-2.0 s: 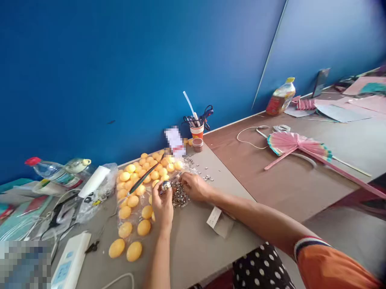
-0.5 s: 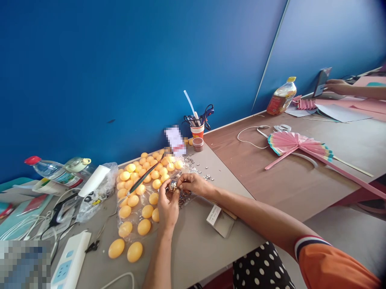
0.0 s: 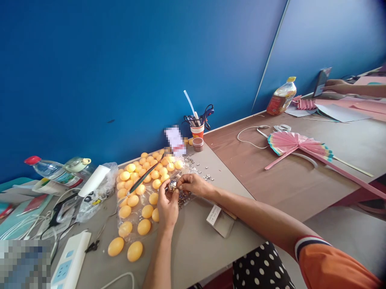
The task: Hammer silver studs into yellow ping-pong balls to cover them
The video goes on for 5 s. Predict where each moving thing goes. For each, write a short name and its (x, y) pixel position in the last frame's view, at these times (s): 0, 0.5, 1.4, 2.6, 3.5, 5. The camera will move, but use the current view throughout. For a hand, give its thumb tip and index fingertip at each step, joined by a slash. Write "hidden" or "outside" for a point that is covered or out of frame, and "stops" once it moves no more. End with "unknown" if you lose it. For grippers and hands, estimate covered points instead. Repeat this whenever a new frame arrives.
right hand: (179, 189)/(179, 189) (180, 189)/(180, 189) (179, 188)/(181, 188) (180, 179)/(184, 180) (184, 186)/(181, 187) (181, 189)/(180, 189)

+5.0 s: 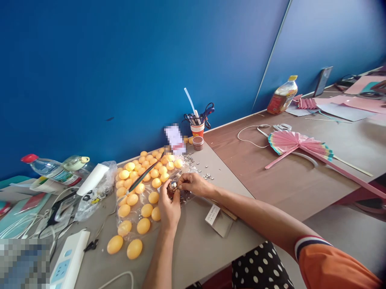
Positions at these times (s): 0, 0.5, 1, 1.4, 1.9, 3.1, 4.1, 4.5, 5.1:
silver-studded ping-pong ball: (173, 187) (173, 187) (159, 186) (163, 186) (167, 186) (171, 185) (173, 188) (174, 188) (164, 185)
left hand: (177, 187)/(170, 180) (179, 188)/(172, 181) (163, 183)/(158, 180) (166, 183)/(161, 181) (171, 184)/(165, 180) (176, 187)/(169, 180) (177, 189)/(171, 180) (178, 189)/(173, 181) (168, 184)/(162, 179)
right hand: (180, 187)/(180, 188) (182, 188)/(181, 187) (181, 185)/(177, 185) (182, 196)/(183, 199) (183, 182)/(182, 181) (176, 188)/(177, 187) (180, 189)/(181, 187) (182, 188)/(182, 187) (182, 191)/(183, 194)

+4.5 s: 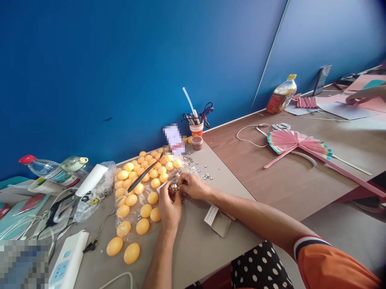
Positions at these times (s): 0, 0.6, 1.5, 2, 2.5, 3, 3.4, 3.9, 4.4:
silver-studded ping-pong ball: (173, 189) (163, 185) (168, 187) (168, 187) (169, 186) stops
left hand: (177, 189)/(172, 182) (167, 184)/(161, 179) (173, 185)/(166, 177) (174, 187)/(166, 177) (174, 187)/(166, 180) stops
right hand: (181, 189)/(180, 187) (181, 192)/(182, 194) (181, 177)/(178, 179) (178, 182)/(176, 180) (178, 186)/(177, 185) (179, 187)/(177, 187) (179, 187)/(178, 188) (180, 188)/(179, 188) (178, 184)/(180, 184)

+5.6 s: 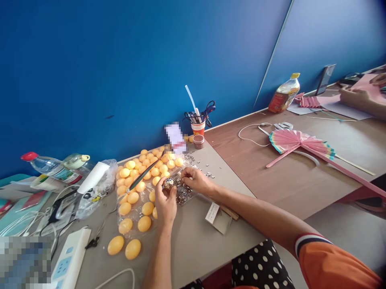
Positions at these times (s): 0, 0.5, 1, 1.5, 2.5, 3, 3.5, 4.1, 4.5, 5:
silver-studded ping-pong ball: (169, 184) (171, 184) (173, 184) (173, 184) (175, 185) (175, 185) (160, 183) (166, 182) (170, 183) (173, 184)
left hand: (174, 184)/(166, 177) (174, 184)/(169, 176) (177, 184)/(170, 177) (177, 184)/(170, 178) (178, 186)/(172, 179) (178, 187)/(172, 179) (164, 182)/(157, 177) (170, 182)/(163, 178) (175, 184)/(167, 176) (177, 184)/(170, 176)
right hand: (184, 181)/(182, 180) (180, 183)/(179, 181) (179, 185)/(179, 184) (180, 185)/(181, 183) (182, 185)/(183, 185) (182, 185)/(182, 185) (182, 185)/(178, 187) (183, 189)/(181, 192) (180, 182)/(182, 182) (179, 186)/(181, 185)

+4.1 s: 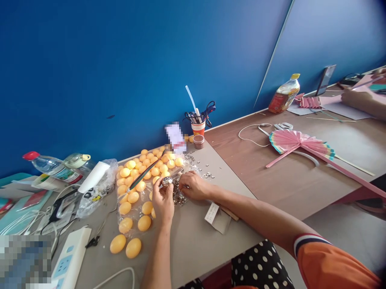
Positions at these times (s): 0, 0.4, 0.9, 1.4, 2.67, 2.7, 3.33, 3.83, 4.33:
silver-studded ping-pong ball: (166, 182) (170, 183) (173, 184) (174, 184) (173, 185) (173, 185) (174, 183) (165, 182) (165, 185)
wooden-handled hammer: (226, 210) (226, 210) (226, 210) (226, 210) (226, 210) (226, 210) (226, 210) (210, 195) (201, 188)
left hand: (170, 182)/(164, 178) (175, 184)/(167, 176) (177, 184)/(170, 176) (177, 185)/(170, 177) (177, 186)/(171, 178) (177, 186)/(171, 178) (178, 185)/(170, 177) (163, 181)/(165, 180) (157, 181)/(165, 185)
right hand: (183, 189)/(181, 192) (180, 182)/(182, 182) (179, 185)/(181, 185) (179, 185)/(182, 185) (182, 185)/(183, 185) (182, 185)/(183, 185) (181, 183)/(183, 183) (187, 186)/(187, 180) (184, 176)/(184, 179)

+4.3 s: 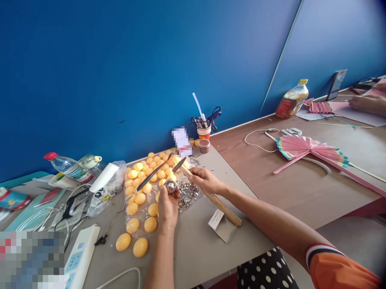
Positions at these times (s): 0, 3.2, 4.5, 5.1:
wooden-handled hammer: (206, 191) (193, 191) (202, 179) (209, 184)
right hand: (190, 179)/(189, 182) (190, 187)/(195, 189) (198, 175)/(197, 172) (195, 178)/(191, 175)

